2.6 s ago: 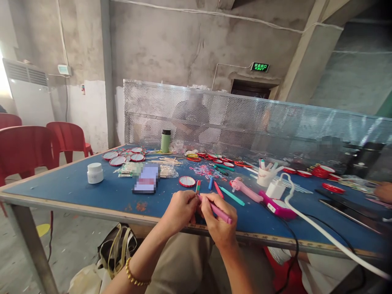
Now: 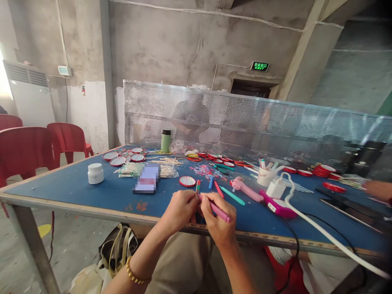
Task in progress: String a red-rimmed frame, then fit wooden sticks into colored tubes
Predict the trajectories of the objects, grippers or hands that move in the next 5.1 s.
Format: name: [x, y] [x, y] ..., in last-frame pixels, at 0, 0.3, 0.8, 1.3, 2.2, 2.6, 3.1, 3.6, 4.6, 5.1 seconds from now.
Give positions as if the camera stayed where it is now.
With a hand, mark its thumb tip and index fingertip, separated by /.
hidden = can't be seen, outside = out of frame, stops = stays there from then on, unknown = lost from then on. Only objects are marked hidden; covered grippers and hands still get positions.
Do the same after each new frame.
pink marker pen: [214, 208] [218, 209] [214, 208] [215, 208] [218, 209] [226, 209] [227, 206] [244, 202] [230, 205] [232, 208]
wooden stick with colored bands: [197, 194] [197, 195] [197, 195] [197, 195] [197, 194] [198, 194] [194, 214] [205, 192] stops
left hand: [202, 195]/[198, 211] [203, 195]/[200, 211] [203, 195]/[198, 211] [202, 195]/[198, 211] [201, 196]/[199, 210] [204, 195]/[205, 206] [202, 217]/[202, 230] [212, 194]/[212, 203] [214, 196]/[212, 207] [215, 198]/[210, 211]
right hand: [205, 197]/[201, 201] [207, 197]/[203, 200] [206, 196]/[201, 202] [207, 196]/[202, 202] [209, 196]/[204, 201] [216, 194]/[210, 195] [216, 191]/[211, 193] [233, 191]/[227, 190] [223, 196]/[218, 197] [225, 199]/[218, 202]

